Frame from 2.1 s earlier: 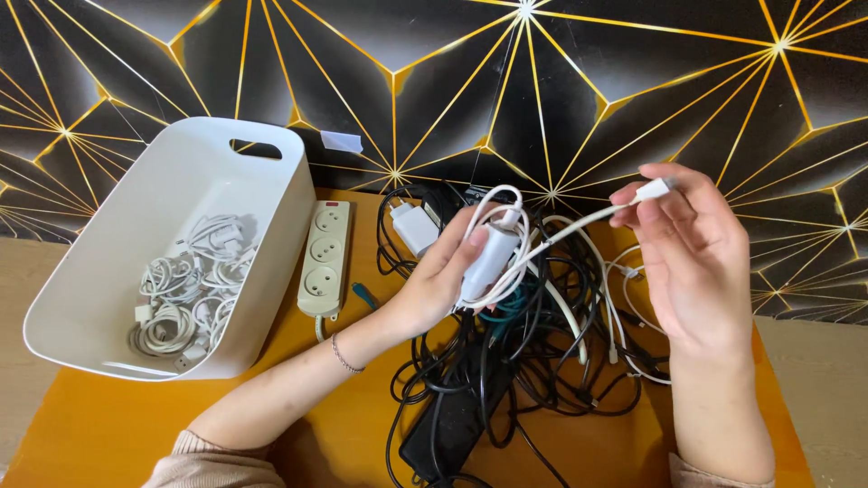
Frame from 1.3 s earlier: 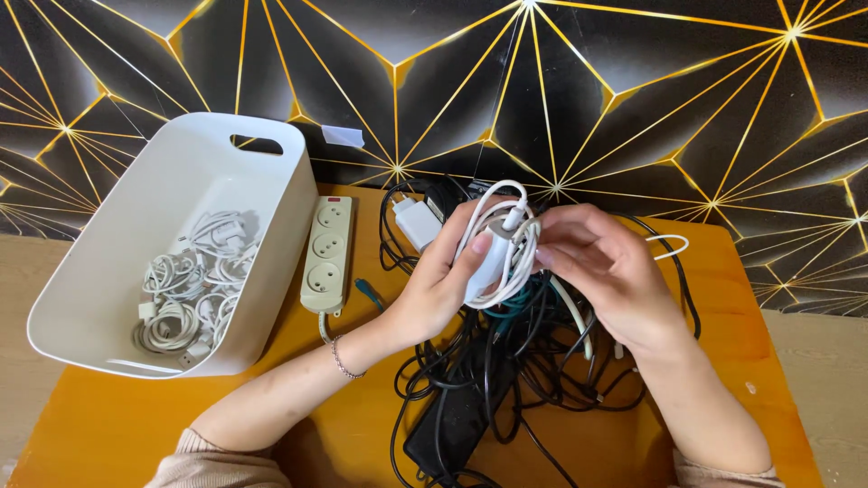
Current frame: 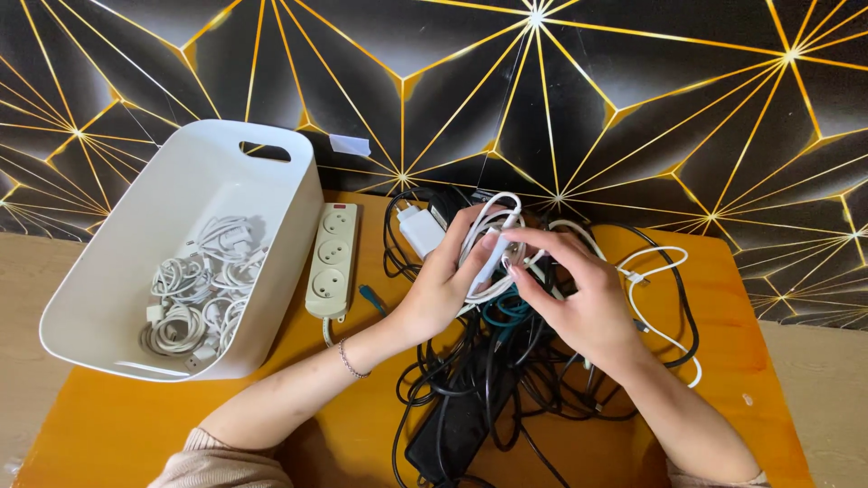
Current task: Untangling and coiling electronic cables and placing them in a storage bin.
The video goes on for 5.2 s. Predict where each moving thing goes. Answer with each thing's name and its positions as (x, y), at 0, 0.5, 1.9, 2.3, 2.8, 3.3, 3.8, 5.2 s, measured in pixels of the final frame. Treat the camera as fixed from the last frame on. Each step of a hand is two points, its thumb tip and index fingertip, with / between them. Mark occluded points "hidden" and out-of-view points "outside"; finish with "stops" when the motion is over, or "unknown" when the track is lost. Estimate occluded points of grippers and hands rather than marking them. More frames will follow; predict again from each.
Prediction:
white charger with coiled cable: (491, 258) (495, 269) (278, 189) (269, 201) (253, 225) stops
white USB power adapter: (420, 229) (420, 229) (420, 229) (420, 229) (420, 228) (431, 227) (423, 232) (487, 229)
white USB cable: (654, 296) (654, 296) (654, 296) (654, 296) (626, 285) (620, 275) (631, 259) (604, 323)
left hand: (492, 241)/(501, 213) (499, 248)/(517, 227) (293, 202)/(263, 175) (277, 164)/(263, 150) (405, 240)/(429, 213) (425, 246)/(439, 214) (412, 250)/(426, 217) (498, 266)/(504, 209)
right hand: (513, 275)/(511, 233) (511, 286)/(510, 269) (370, 419)/(352, 379) (422, 372)/(405, 338) (628, 241)/(623, 235) (628, 259)/(639, 242) (618, 226)/(611, 220) (561, 256)/(549, 240)

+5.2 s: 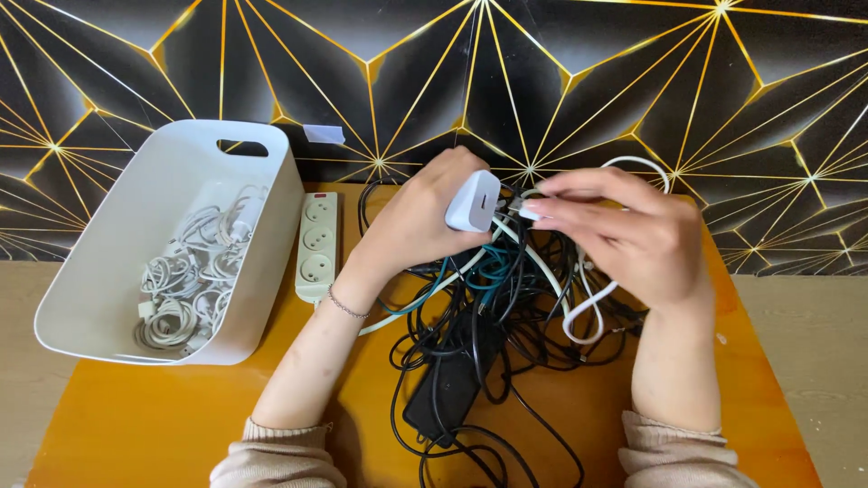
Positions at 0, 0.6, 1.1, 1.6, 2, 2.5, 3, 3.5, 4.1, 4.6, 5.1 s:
white USB power adapter: (472, 202) (480, 219) (474, 219) (468, 189) (469, 184) (474, 174) (475, 169) (470, 114) (469, 132) (397, 94) (398, 93)
white USB cable: (591, 278) (585, 295) (578, 287) (569, 269) (569, 284) (562, 297) (558, 294) (561, 156) (502, 180) (430, 225) (446, 229)
left hand: (486, 237)/(487, 179) (489, 251)/(486, 200) (489, 249)/(485, 194) (478, 207)/(473, 155) (464, 199)/(467, 145) (462, 156)/(469, 129) (462, 147)/(465, 122) (484, 156)/(462, 65) (460, 114)/(473, 116) (367, 52)/(405, 83) (366, 52)/(407, 74)
right hand: (546, 218)/(531, 202) (532, 226)/(517, 215) (527, 232)/(514, 216) (534, 190)/(529, 172) (527, 190)/(525, 167) (519, 185)/(519, 169) (511, 180)/(508, 168) (545, 139)/(523, 141) (503, 182)/(499, 213) (477, 226)/(481, 241) (488, 269)/(481, 273)

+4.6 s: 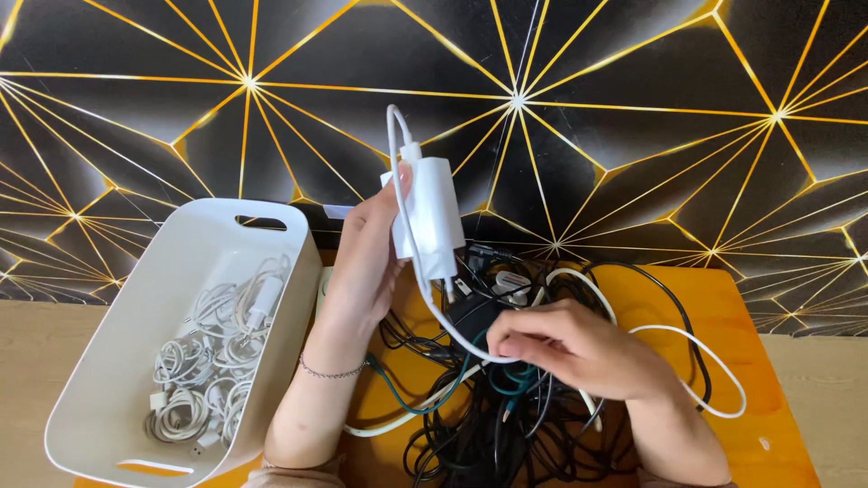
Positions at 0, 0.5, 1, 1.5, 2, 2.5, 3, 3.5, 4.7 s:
white USB power adapter: (427, 213) (429, 213) (467, 289) (494, 282) (474, 232) (471, 246) (502, 326) (497, 287) (479, 255)
white USB cable: (454, 329) (469, 331) (530, 277) (545, 289) (503, 246) (468, 259) (525, 317) (543, 281) (508, 248)
left hand: (399, 174)/(434, 195) (398, 175)/(437, 188) (457, 245)/(482, 246) (519, 304)/(491, 261) (492, 224)/(439, 235) (446, 213)/(471, 226) (509, 313)/(523, 308) (524, 314)/(475, 290) (486, 229)/(484, 197)
right hand: (503, 339)/(507, 351) (513, 377)/(504, 377) (538, 284)/(545, 279) (564, 256)/(566, 254) (534, 299)/(539, 294) (497, 334)/(489, 324) (548, 297)/(544, 270) (580, 277)/(568, 244) (720, 290)/(841, 251)

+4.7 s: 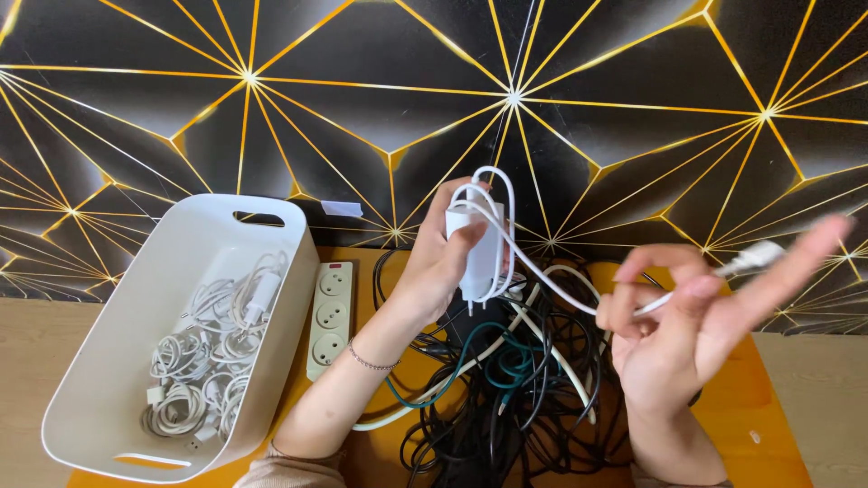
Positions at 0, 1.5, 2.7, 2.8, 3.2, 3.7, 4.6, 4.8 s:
white USB power adapter: (477, 251) (448, 226) (478, 274) (474, 271) (431, 243) (394, 220) (418, 219) (442, 236)
white USB cable: (507, 244) (503, 189) (520, 237) (514, 232) (457, 226) (423, 230) (448, 243) (459, 257)
left hand: (484, 225)/(483, 191) (448, 200)/(453, 183) (473, 218)/(494, 200) (468, 213)/(491, 198) (399, 185)/(436, 171) (338, 179)/(371, 154) (387, 180)/(416, 174) (420, 189)/(424, 189)
right hand: (722, 288)/(842, 249) (537, 287)/(534, 265) (522, 273)/(523, 249) (511, 291)/(515, 262) (557, 268)/(555, 254) (546, 375)/(529, 365) (485, 422)/(457, 377) (483, 420)/(455, 375)

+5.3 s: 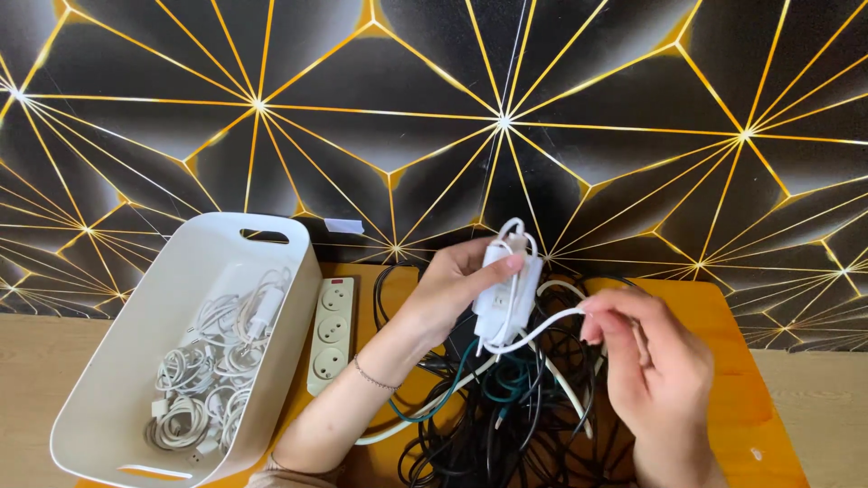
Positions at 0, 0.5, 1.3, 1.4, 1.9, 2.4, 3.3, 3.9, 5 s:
white USB power adapter: (506, 294) (499, 281) (483, 282) (483, 283) (482, 288) (487, 286) (501, 290) (490, 307) (505, 330)
white USB cable: (519, 305) (520, 285) (501, 278) (501, 279) (500, 282) (508, 287) (524, 285) (508, 303) (517, 339)
left hand: (517, 262)/(514, 243) (492, 242)/(493, 235) (492, 241)/(487, 228) (494, 241)/(487, 232) (497, 247)/(483, 241) (491, 250)/(477, 247) (513, 274)/(493, 228) (490, 263)/(496, 249) (518, 259)/(549, 281)
right hand: (605, 312)/(599, 300) (566, 265)/(583, 230) (529, 284)/(536, 253) (526, 282)/(532, 252) (526, 280)/(528, 261) (527, 265)/(529, 253) (547, 276)/(539, 262) (519, 295)/(517, 273) (529, 305)/(540, 285)

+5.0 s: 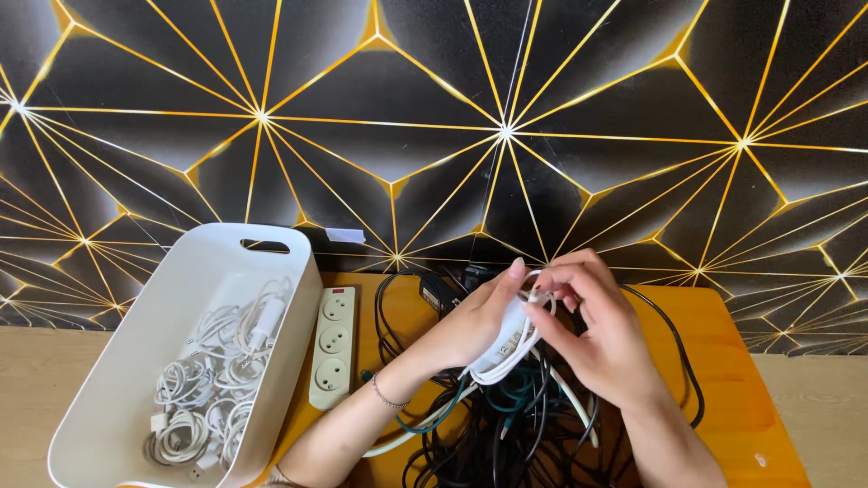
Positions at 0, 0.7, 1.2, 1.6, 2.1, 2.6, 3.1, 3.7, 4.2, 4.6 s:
white USB power adapter: (506, 336) (502, 340) (403, 317) (248, 278) (264, 278) (259, 282) (245, 283) stops
white USB cable: (518, 344) (519, 336) (403, 293) (236, 261) (263, 272) (259, 276) stops
black cable: hidden hidden hidden hidden hidden hidden hidden hidden (545, 337) (592, 330)
left hand: (518, 265)/(549, 286) (504, 273)/(528, 278) (340, 273)/(378, 263) (191, 264)/(199, 232) (247, 289)/(254, 276) (250, 295)/(238, 290) (298, 332)/(286, 300) (502, 410)/(502, 399) (554, 398)/(532, 344) (513, 381)/(521, 355)
right hand: (529, 311)/(540, 291) (562, 281)/(567, 239) (406, 317)/(388, 258) (232, 286)/(204, 234) (271, 288)/(244, 259) (263, 273)/(247, 268) (446, 339)/(428, 329) (572, 381)/(531, 353) (537, 304)/(527, 290) (548, 286)/(545, 264)

